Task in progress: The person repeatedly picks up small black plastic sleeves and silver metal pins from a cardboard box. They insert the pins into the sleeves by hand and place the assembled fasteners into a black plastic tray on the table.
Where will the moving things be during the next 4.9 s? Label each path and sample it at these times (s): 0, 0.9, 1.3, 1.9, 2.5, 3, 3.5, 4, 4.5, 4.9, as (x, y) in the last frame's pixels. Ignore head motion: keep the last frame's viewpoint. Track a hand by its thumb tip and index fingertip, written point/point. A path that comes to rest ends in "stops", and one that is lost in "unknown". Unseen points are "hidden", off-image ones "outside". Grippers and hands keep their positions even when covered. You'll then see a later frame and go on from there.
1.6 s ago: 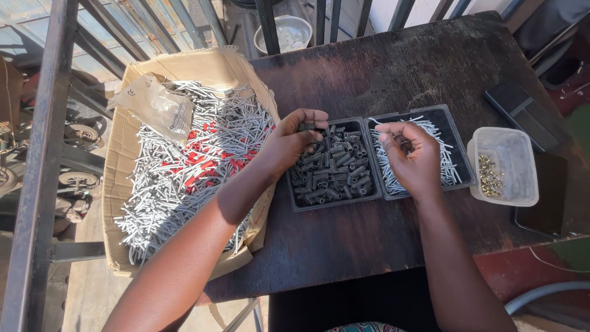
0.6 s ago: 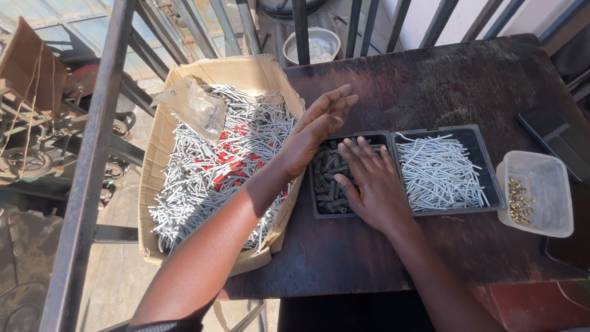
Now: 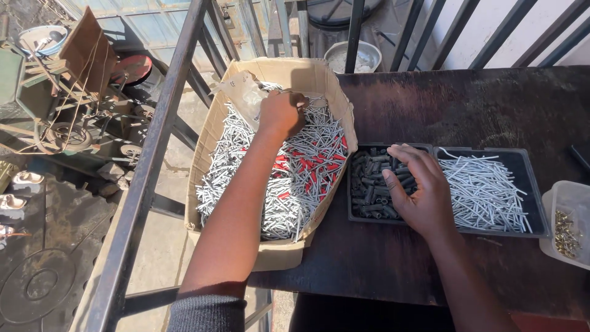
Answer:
handful of black plastic sleeves: hidden hidden (300, 108) (300, 102) (300, 107) (300, 104) (291, 91) (290, 88) (298, 95) (299, 99)
left hand: (297, 104)/(309, 103) (292, 108)/(293, 105) (298, 109)/(292, 108) (295, 107)/(297, 112) (293, 109)/(298, 115) (298, 113)/(298, 120) (291, 82)/(287, 88) (289, 76)/(296, 72) (301, 76)/(300, 83) (305, 84)/(303, 86)
right hand: (388, 171)/(388, 150) (308, 116)/(306, 114) (307, 121)/(309, 114) (310, 111)/(309, 112) (309, 122)/(308, 118) (309, 93)/(306, 99) (312, 99)/(310, 99) (314, 113)/(315, 119) (307, 86)/(304, 86) (309, 80)/(305, 78)

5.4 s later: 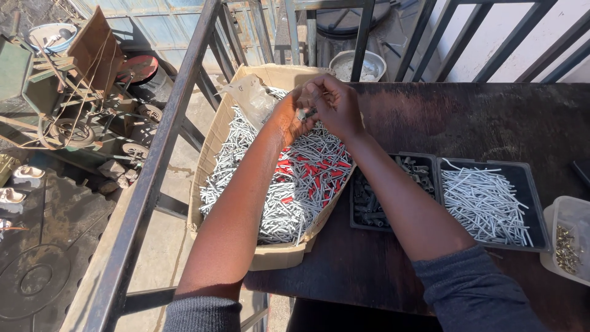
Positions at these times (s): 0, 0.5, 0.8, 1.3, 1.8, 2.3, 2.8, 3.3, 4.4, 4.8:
handful of black plastic sleeves: (302, 113) (290, 103) (289, 101) (287, 102) (287, 99) (287, 96) (278, 94) (285, 97) stops
left hand: (301, 87)/(314, 103) (291, 91)/(294, 80) (290, 89)/(291, 81) (287, 88)/(291, 81) (287, 80)/(295, 81) (287, 81)/(291, 77) (275, 81)/(281, 70) (271, 73)/(289, 75) (287, 87)/(287, 77) (288, 88)/(288, 79)
right hand: (312, 85)/(306, 87) (317, 123)/(309, 118) (314, 122)/(311, 114) (307, 109)/(305, 104) (313, 78)/(306, 76) (308, 84)/(303, 86) (309, 122)/(305, 113) (307, 119)/(308, 119) (318, 109)/(314, 108) (321, 112)/(316, 107)

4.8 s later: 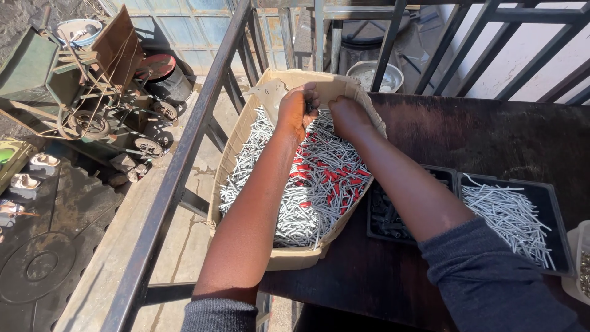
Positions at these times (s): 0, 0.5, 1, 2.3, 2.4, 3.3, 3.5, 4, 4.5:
handful of black plastic sleeves: (309, 101) (312, 107) (303, 105) (306, 105) (306, 104) (301, 101) (301, 100) (312, 110) (287, 95)
left hand: (312, 93)/(313, 85) (313, 86)/(319, 92) (302, 90)/(309, 87) (308, 91)/(312, 88) (308, 92)/(313, 88) (305, 88)/(307, 85) (306, 87)/(307, 86) (322, 91)/(325, 97) (287, 78)/(290, 77)
right hand: (341, 119)/(336, 114) (329, 93)/(331, 89) (339, 130)/(327, 126) (331, 106)/(330, 97) (331, 97)/(332, 87) (338, 132)/(334, 132) (334, 133)/(333, 132) (327, 92)/(321, 90) (317, 112)/(312, 113)

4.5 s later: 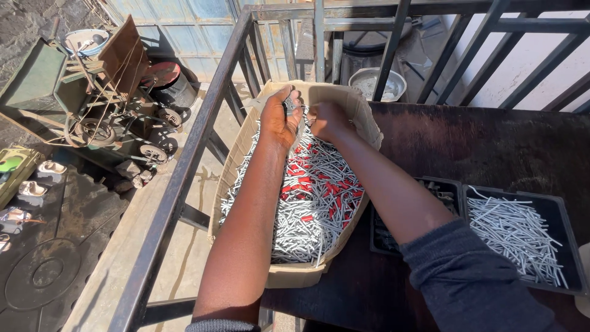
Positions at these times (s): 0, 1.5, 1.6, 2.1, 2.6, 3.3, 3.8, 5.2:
handful of black plastic sleeves: (289, 105) (289, 106) (289, 106) (290, 108) (290, 108) (291, 107) (300, 110) (381, 253)
black plastic sleeve: hidden (308, 117) (310, 118) (309, 124) (311, 126) (320, 118) (337, 114) hidden
left hand: (289, 89)/(292, 87) (289, 91)/(291, 87) (289, 91)/(291, 87) (288, 94)/(290, 90) (288, 95)/(290, 91) (290, 92)/(291, 88) (303, 95)/(306, 89) (389, 225)/(393, 244)
right hand: (319, 121)/(315, 122) (305, 120)/(303, 115) (305, 121)/(304, 114) (306, 127)/(303, 114) (308, 128)/(298, 113) (314, 126)/(309, 122) (342, 119)/(339, 112) (462, 217)/(442, 203)

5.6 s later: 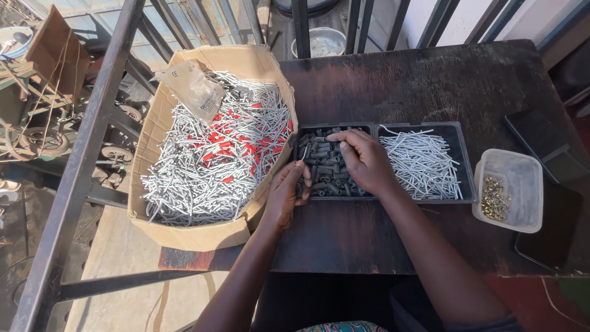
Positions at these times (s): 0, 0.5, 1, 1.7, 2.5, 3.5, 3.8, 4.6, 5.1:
handful of black plastic sleeves: (301, 187) (299, 186) (313, 183) (376, 154) (325, 135) hidden hidden hidden hidden
thin silver-white pin: (304, 154) (301, 155) (320, 149) (461, 169) hidden hidden hidden hidden hidden
left hand: (301, 161)/(309, 175) (300, 161)/(309, 175) (315, 157)/(324, 171) (389, 151)/(397, 150) (316, 114)/(334, 103) (358, 144)/(363, 126) (378, 176)/(369, 138) (340, 162)/(332, 129) (321, 160)/(322, 134)
right hand: (345, 143)/(329, 136) (327, 151)/(321, 138) (334, 149)/(326, 143) (477, 148)/(467, 137) (430, 167)/(411, 152) (452, 165)/(446, 154) (421, 172)/(429, 158) (372, 180)/(373, 155) (352, 176)/(362, 150)

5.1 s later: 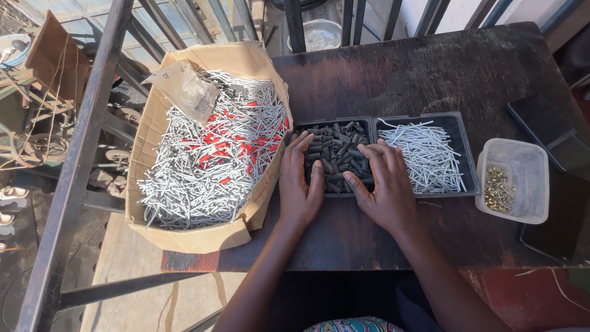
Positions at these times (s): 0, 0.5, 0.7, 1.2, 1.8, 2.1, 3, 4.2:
few black plastic sleeves: hidden hidden hidden hidden hidden hidden (221, 90) (207, 84)
left hand: (314, 158)/(314, 131) (299, 171)/(296, 134) (301, 171)/(299, 136) (311, 158)/(314, 134) (326, 160)/(324, 139) (328, 164)/(326, 142) (216, 89)/(219, 86) (211, 90)/(209, 71)
right hand: (347, 172)/(357, 145) (304, 161)/(299, 147) (302, 171)/(301, 158) (320, 149)/(320, 130) (403, 132)/(388, 123) (405, 155)/(390, 145) (315, 126)/(299, 120) (237, 86)/(236, 77)

